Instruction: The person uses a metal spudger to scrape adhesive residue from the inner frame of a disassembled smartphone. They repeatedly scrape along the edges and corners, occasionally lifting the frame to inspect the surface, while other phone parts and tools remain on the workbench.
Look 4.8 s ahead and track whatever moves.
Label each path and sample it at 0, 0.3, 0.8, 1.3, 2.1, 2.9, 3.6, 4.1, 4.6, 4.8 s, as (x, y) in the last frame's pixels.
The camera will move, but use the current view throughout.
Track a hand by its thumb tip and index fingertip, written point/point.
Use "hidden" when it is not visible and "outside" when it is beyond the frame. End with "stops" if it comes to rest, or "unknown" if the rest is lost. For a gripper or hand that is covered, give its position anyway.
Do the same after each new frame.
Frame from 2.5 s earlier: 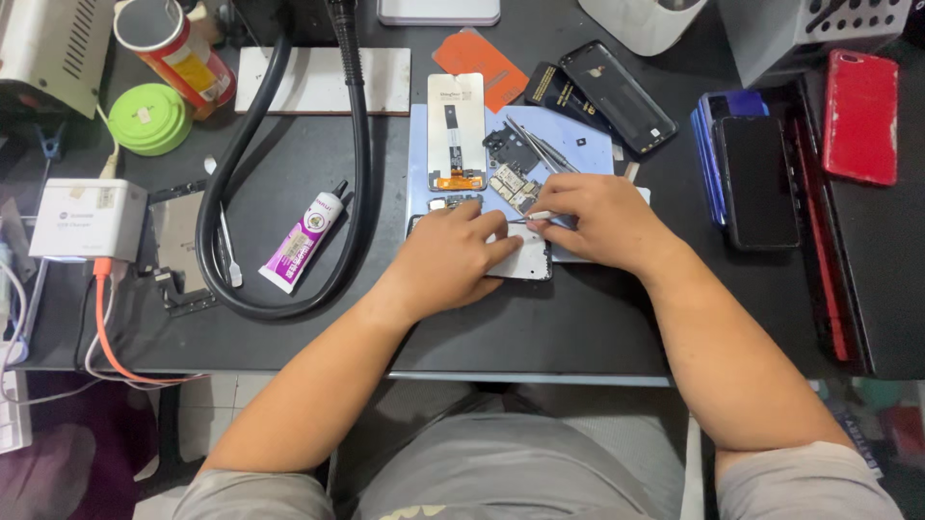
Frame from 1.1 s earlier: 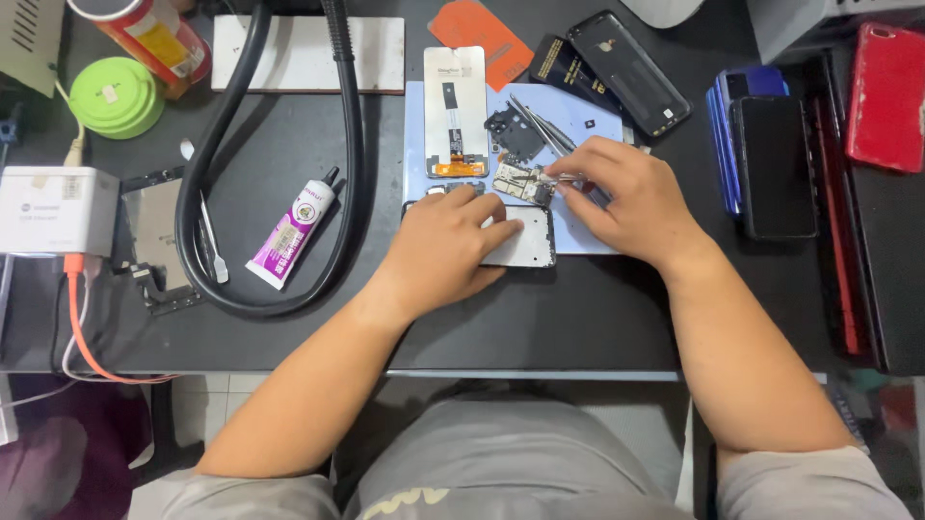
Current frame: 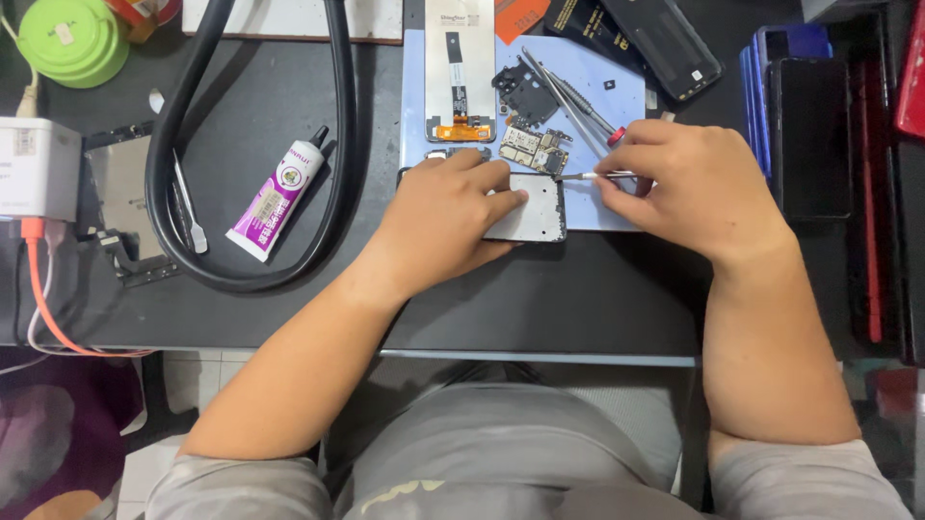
metal spudger with blade tip: (619, 175) (602, 178) (594, 175) (590, 179) (572, 179) (582, 180) (576, 180) (583, 155) stops
right hand: (600, 182)/(605, 174) (581, 187)/(588, 180) (579, 183)/(583, 174) (576, 187)/(582, 178) (565, 186)/(576, 179) (572, 186)/(579, 176) (563, 185)/(571, 179) (559, 161)/(571, 153) (536, 181)/(560, 159) (545, 180)/(567, 165)

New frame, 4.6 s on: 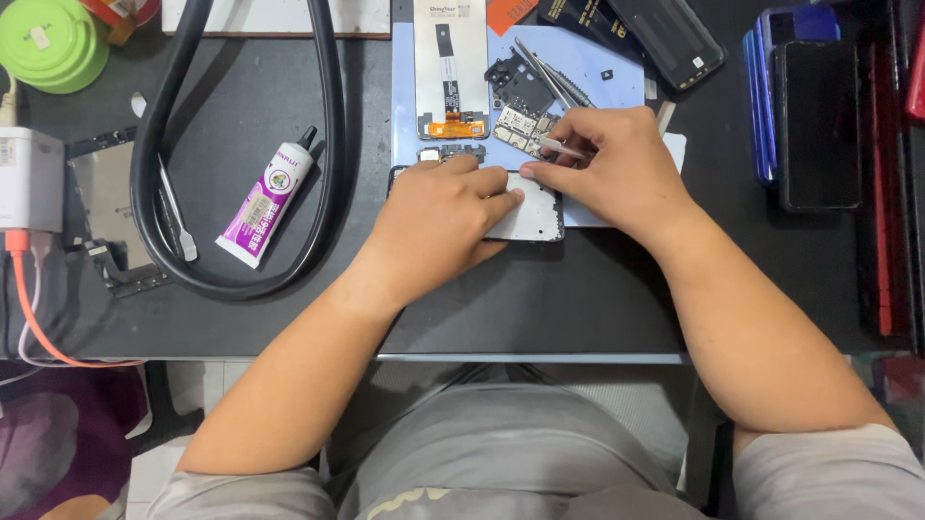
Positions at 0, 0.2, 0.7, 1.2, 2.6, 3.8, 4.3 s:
smartphone inner frame: (486, 205) (485, 206) (487, 206) (491, 209) (463, 73) (537, 152) (559, 173)
metal spudger with blade tip: (575, 153) (581, 151) (581, 150) (577, 171) (680, 93) (789, 81) (706, 149)
left hand: (493, 246)/(514, 200) (493, 248)/(514, 203) (493, 248)/(514, 203) (496, 246)/(517, 206) (434, 28)/(441, 50) (481, 67)/(602, 87) (539, 104)/(618, 127)
right hand: (531, 173)/(555, 150) (540, 172)/(563, 155) (536, 172)/(570, 154) (545, 184)/(554, 163) (660, 79)/(699, 83) (743, 63)/(749, 54) (611, 123)/(641, 79)

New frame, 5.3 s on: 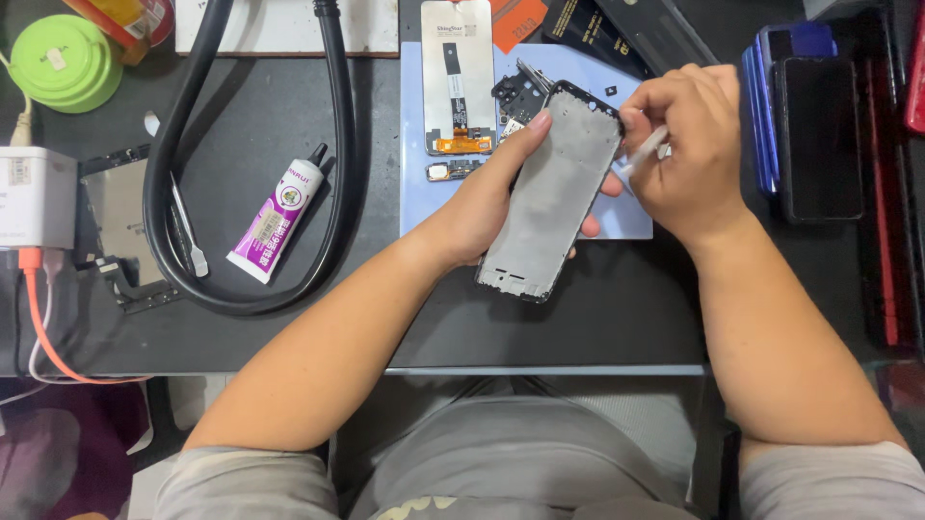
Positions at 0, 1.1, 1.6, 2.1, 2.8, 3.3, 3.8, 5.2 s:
smartphone inner frame: (552, 191) (547, 171) (549, 182) (560, 195) stops
metal spudger with blade tip: (650, 144) (801, 91) (708, 167) (718, 191) (709, 183) stops
left hand: (539, 112)/(616, 138) (518, 108)/(606, 116) (485, 91)/(608, 119) (485, 103)/(612, 150) (480, 115)/(610, 150) (482, 109)/(612, 149) (482, 106)/(610, 145) (489, 105)/(616, 149)
right hand: (618, 106)/(635, 114) (792, 77)/(711, 82) (648, 127)/(664, 119) (665, 155)/(688, 155) (650, 143)/(673, 143) (651, 147)/(672, 148) stops

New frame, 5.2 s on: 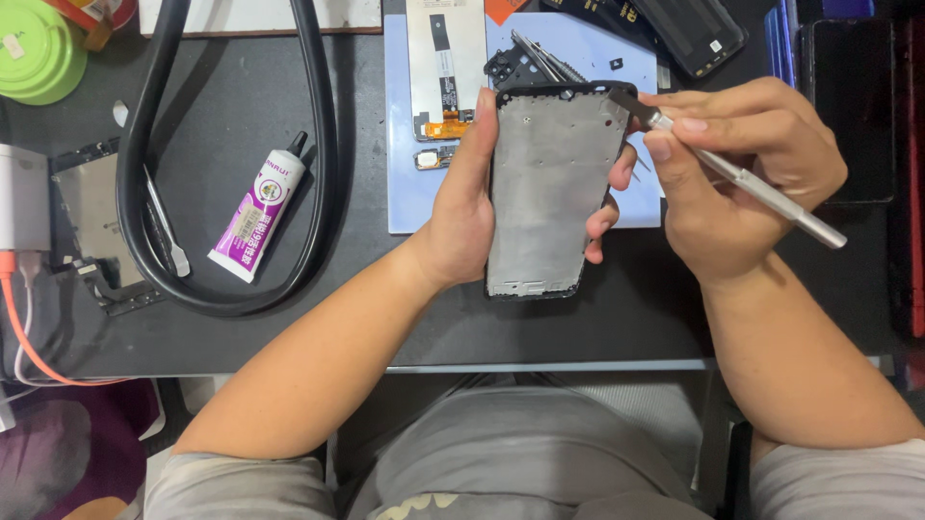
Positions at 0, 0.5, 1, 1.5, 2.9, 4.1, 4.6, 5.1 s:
metal spudger with blade tip: (727, 169) (795, 157) (736, 144) (754, 139) (755, 131) (791, 153) (734, 168) (715, 182)
left hand: (471, 84)/(617, 130) (487, 89)/(620, 124) (520, 102)/(632, 142) (517, 99)/(631, 144) (522, 99)/(632, 148) (506, 88)/(631, 135) (467, 73)/(618, 121) (458, 127)/(611, 138)
right hand: (654, 130)/(682, 125) (682, 123)/(767, 112) (648, 102)/(723, 111) (653, 110)/(725, 115) (648, 111)/(719, 105) (786, 77)/(735, 89) (677, 115)/(705, 104) (661, 134)/(693, 132)

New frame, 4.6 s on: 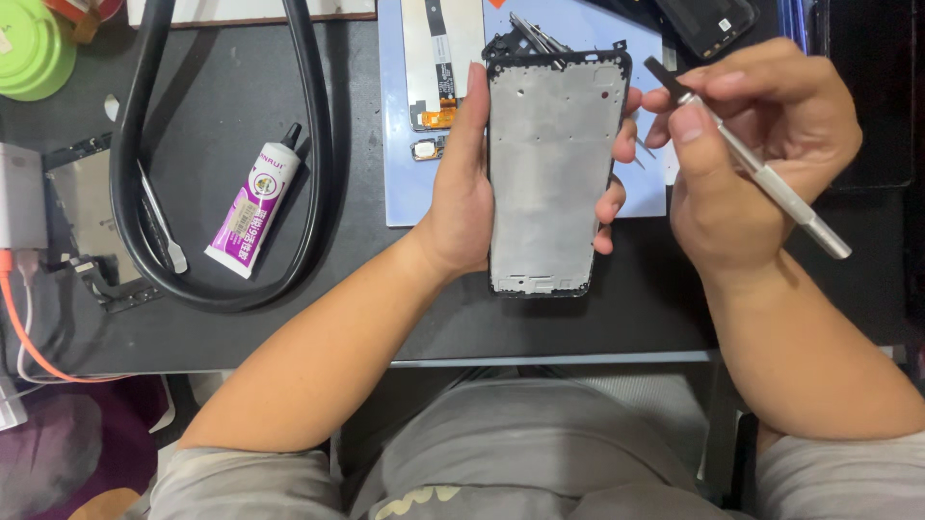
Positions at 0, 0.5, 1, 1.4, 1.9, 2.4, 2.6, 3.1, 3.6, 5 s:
smartphone inner frame: (551, 173) (565, 177) (570, 182) (566, 187) (570, 193) (566, 189) (566, 188) (565, 191) (566, 189) (554, 188)
metal spudger with blade tip: (749, 159) (728, 174) (715, 166) (741, 151) (747, 160) (731, 171) (734, 172) (738, 165) (745, 167) (705, 144)
left hand: (464, 61)/(625, 110) (455, 119)/(617, 128) (467, 138)/(615, 128) (455, 118)/(618, 139) (471, 111)/(622, 151) (456, 112)/(618, 146) (455, 117)/(619, 143) (469, 100)/(619, 150) (467, 97)/(625, 140) (514, 61)/(624, 116)
right hand: (688, 102)/(718, 90) (670, 123)/(704, 121) (652, 110)/(684, 118) (666, 113)/(694, 126) (669, 131)/(695, 132) (668, 124)/(711, 127) (676, 130)/(709, 128) (669, 126)/(699, 129) (694, 127)/(725, 127) (636, 78)/(688, 111)

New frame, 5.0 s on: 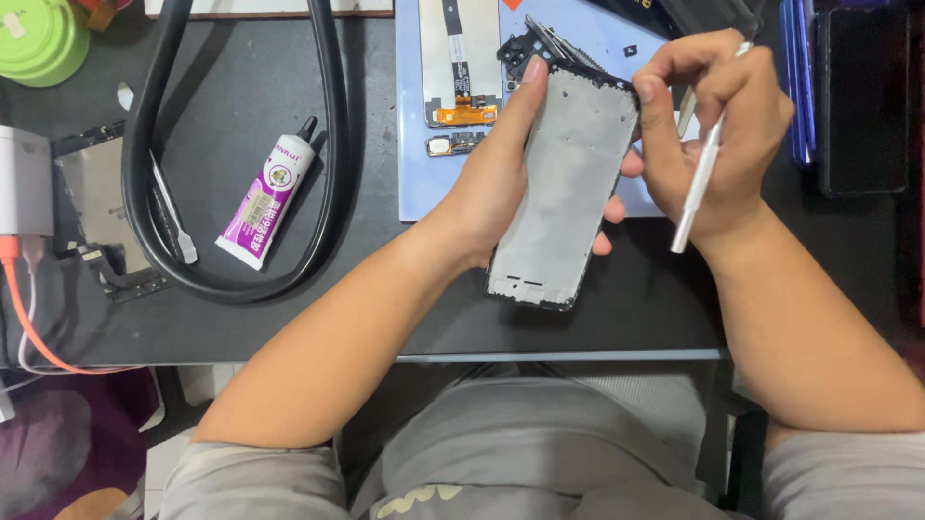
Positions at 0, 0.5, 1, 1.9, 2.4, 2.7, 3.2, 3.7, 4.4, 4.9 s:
smartphone inner frame: (564, 185) (560, 177) (560, 181) (559, 184) (546, 161) (477, 95) (444, 68) (443, 62) (466, 73) (458, 61)
metal spudger with blade tip: (711, 144) (758, 134) (716, 138) (712, 149) (775, 69) (713, 76) (648, 73) (559, 130) (562, 94) (578, 83)
left hand: (530, 60)/(632, 117) (515, 52)/(634, 105) (537, 67)/(624, 115) (517, 50)/(637, 104) (489, 37)/(618, 88) outside/(525, 4) outside outside outside outside
right hand: (645, 80)/(695, 112) (681, 88)/(733, 100) (631, 91)/(707, 92) (640, 106)/(701, 121) (758, 19)/(796, 1) (695, 56)/(728, 7) (641, 98)/(668, 29) (559, 154)/(555, 123) (569, 107)/(562, 86) (576, 112)/(584, 70)

